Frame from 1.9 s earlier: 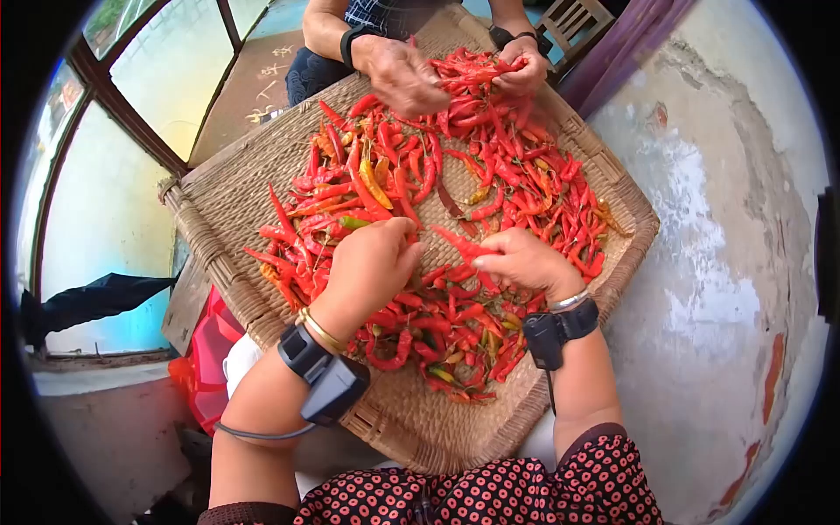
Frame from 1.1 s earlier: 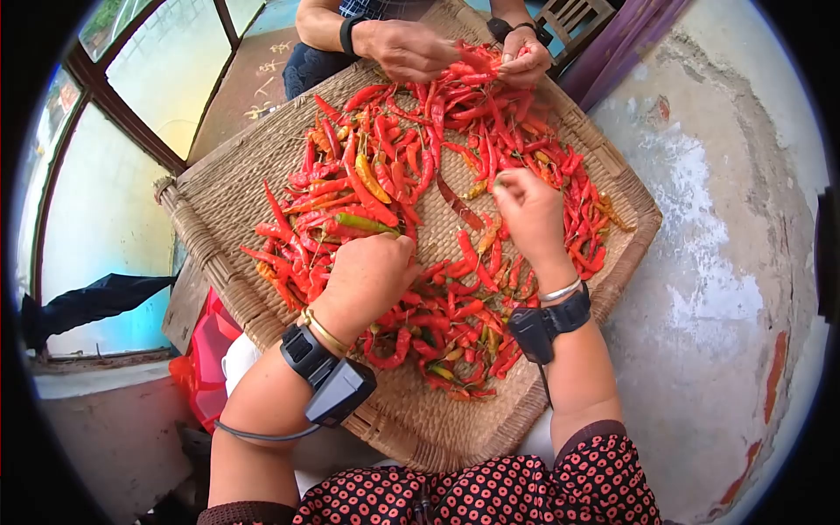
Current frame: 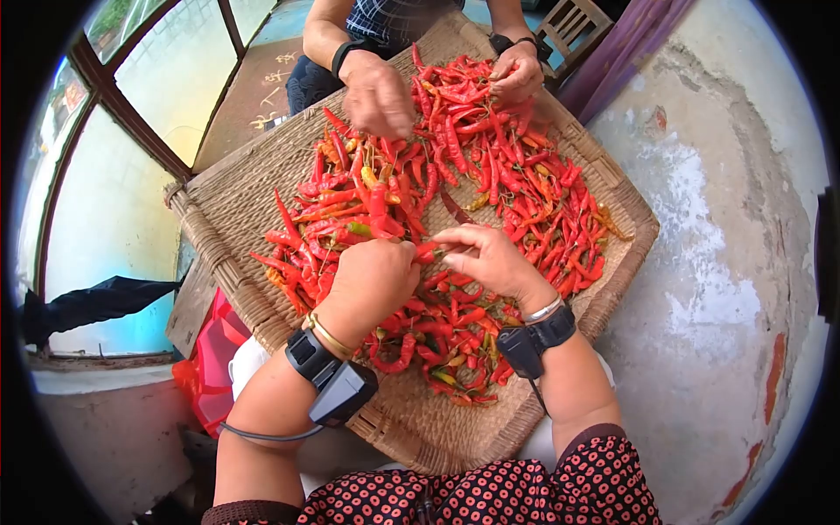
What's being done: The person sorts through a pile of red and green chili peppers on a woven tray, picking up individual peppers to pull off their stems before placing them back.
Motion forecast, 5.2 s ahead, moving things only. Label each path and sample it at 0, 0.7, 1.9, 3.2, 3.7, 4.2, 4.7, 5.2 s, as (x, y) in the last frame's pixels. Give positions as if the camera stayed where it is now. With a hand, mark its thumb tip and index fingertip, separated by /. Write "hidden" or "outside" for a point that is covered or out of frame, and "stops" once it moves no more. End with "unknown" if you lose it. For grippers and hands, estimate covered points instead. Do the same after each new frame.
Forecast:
light green chili pepper: (360, 230) (360, 230) (360, 230) (360, 230) (430, 292) (484, 170) (466, 157) (466, 157)
left hand: (407, 266)/(397, 264) (399, 269)/(398, 249) (375, 244)/(358, 221) (401, 243)/(389, 227) (408, 281)/(393, 265) (405, 293)/(391, 279) (423, 262)/(414, 246) (437, 312)/(442, 291)
right hand: (447, 252)/(438, 234) (472, 234)/(472, 208) (467, 278)/(469, 269) (523, 200)/(515, 184) (437, 289)/(439, 280) (494, 211)/(494, 194) (473, 257)/(470, 260) (518, 247)/(510, 236)

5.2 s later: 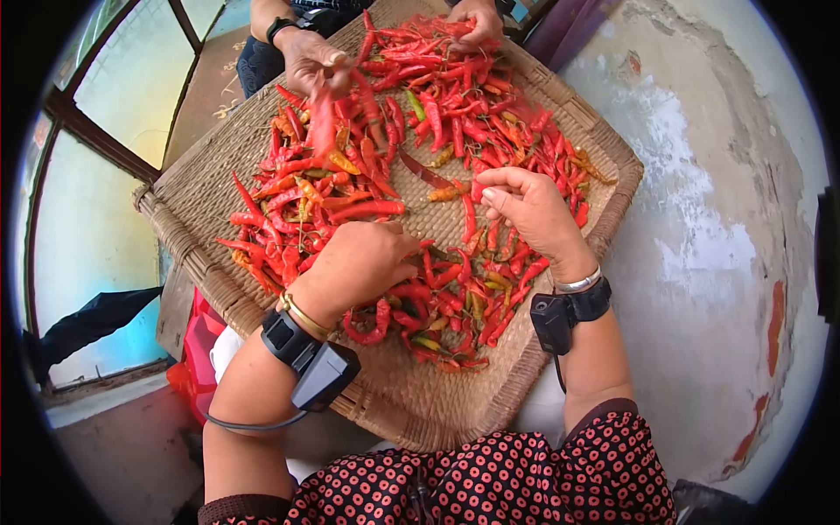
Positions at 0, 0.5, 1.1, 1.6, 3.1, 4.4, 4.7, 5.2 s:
curved red chili pepper: hidden hidden (440, 213) (376, 207) hidden hidden hidden hidden
left hand: (408, 273)/(411, 251) (455, 301)/(467, 270) (429, 194)/(430, 186) (469, 247)/(450, 239) (432, 111)/(423, 109) (504, 201)/(501, 193) (473, 240)/(467, 231) (443, 130)/(433, 127)
right hand: (486, 195)/(477, 184) (498, 170)/(482, 171) unknown

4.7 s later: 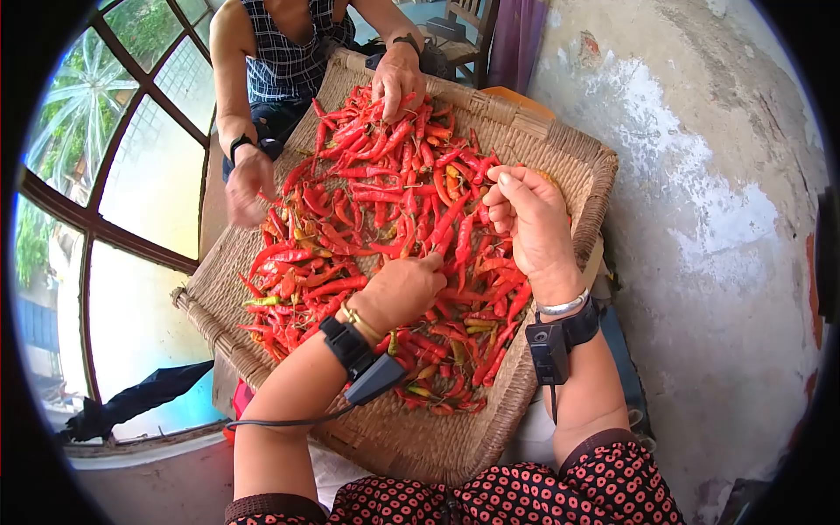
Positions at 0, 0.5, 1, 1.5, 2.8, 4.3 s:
left hand: (436, 295)/(429, 289) (365, 213)/(365, 208) (442, 266)/(429, 251) (371, 209)/(378, 215) (384, 225)/(392, 229) (397, 271)/(382, 266)
right hand: (507, 174)/(492, 175) (484, 180)/(470, 182) (473, 181)/(460, 185) (470, 184)/(456, 189) (449, 205)/(448, 195) (434, 214)/(428, 214)

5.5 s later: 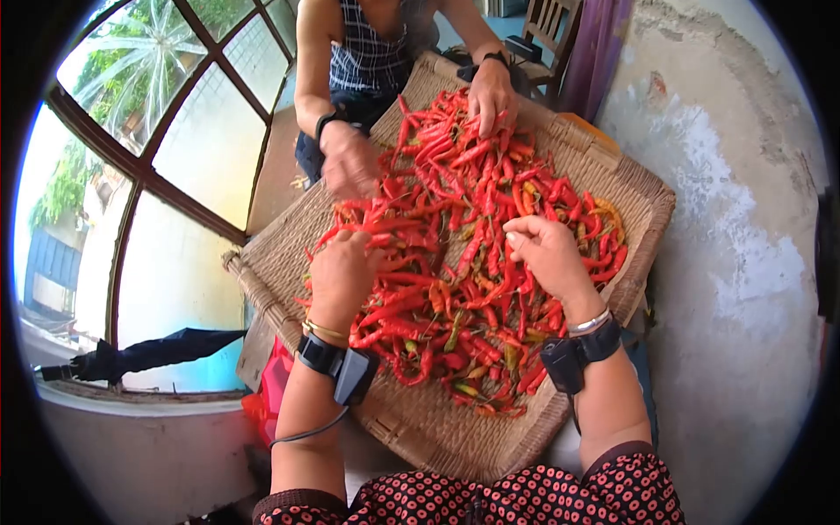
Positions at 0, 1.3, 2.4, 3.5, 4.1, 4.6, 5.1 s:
left hand: (381, 254)/(370, 245) (425, 299)/(415, 283) (441, 297)/(440, 297) (416, 271)/(408, 264) (425, 291)/(416, 281) (441, 309)/(441, 286) (432, 289)/(440, 283)
right hand: (509, 236)/(506, 230) (479, 240)/(478, 229) (447, 298)/(446, 293) (457, 271)/(456, 257) (486, 226)/(480, 207) (499, 274)/(503, 258) (499, 249)/(491, 238)

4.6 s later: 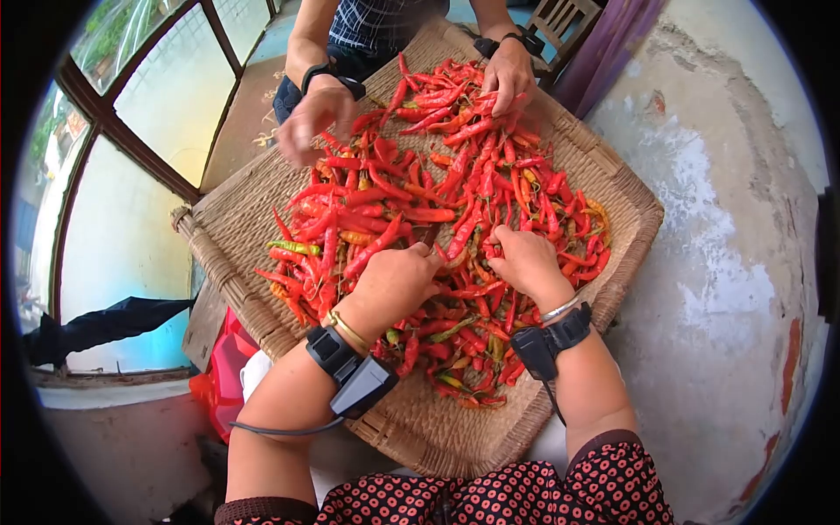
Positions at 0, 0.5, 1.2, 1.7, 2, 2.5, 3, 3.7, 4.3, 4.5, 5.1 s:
red chili pepper: hidden (525, 258) (440, 260) hidden hidden hidden hidden hidden hidden hidden hidden
left hand: (432, 293)/(434, 268) (431, 271)/(438, 265) (434, 235)/(438, 222) (370, 254)/(351, 241) (389, 260)/(385, 247) (410, 293)/(400, 281) (411, 252)/(412, 227) (435, 248)/(439, 256) (427, 304)/(418, 290) (420, 299)/(413, 288) (461, 283)/(454, 279)
right hand: (494, 260)/(499, 244) (515, 235)/(506, 222) (453, 270)/(445, 249) (490, 225)/(494, 195) (461, 262)/(456, 249) (447, 297)/(428, 264) (453, 302)/(443, 283) (452, 267)/(444, 234) (477, 240)/(488, 191) (467, 292)/(459, 265) (456, 299)/(446, 276)

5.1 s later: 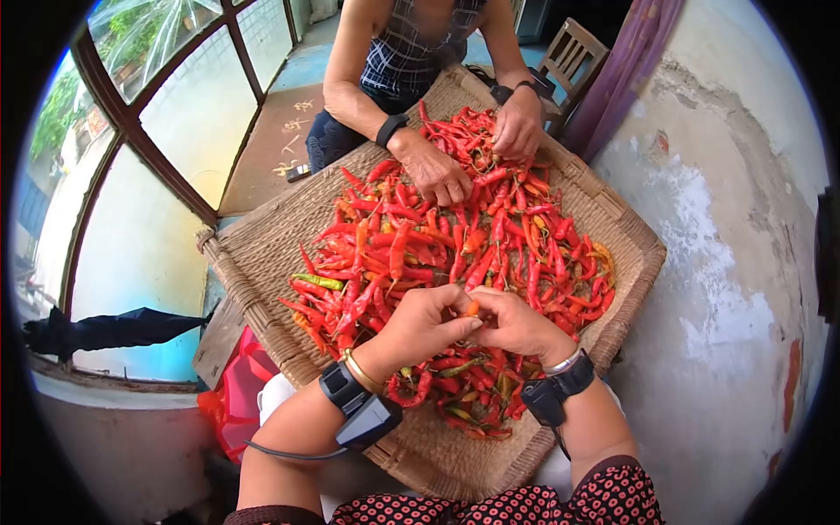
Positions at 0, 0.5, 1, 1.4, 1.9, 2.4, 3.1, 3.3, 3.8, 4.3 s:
orange-red chili pepper: (470, 308) (480, 295) hidden hidden hidden hidden hidden hidden hidden hidden
left hand: (474, 321)/(468, 318) (448, 286)/(445, 267) (420, 299)/(410, 280) (466, 333)/(473, 311) (368, 258)/(355, 235) (365, 252)/(352, 238) (408, 264)/(392, 266) (452, 311)/(446, 306) (467, 315)/(465, 308) (391, 265)/(389, 238)
right hand: (469, 336)/(460, 315) (493, 312)/(497, 303) (479, 301)/(476, 274) (475, 311)/(466, 296) (515, 263)/(518, 223) (473, 310)/(469, 291) (469, 307)/(462, 294) (469, 309)/(457, 286) (466, 316)/(457, 314) (538, 253)/(526, 247)

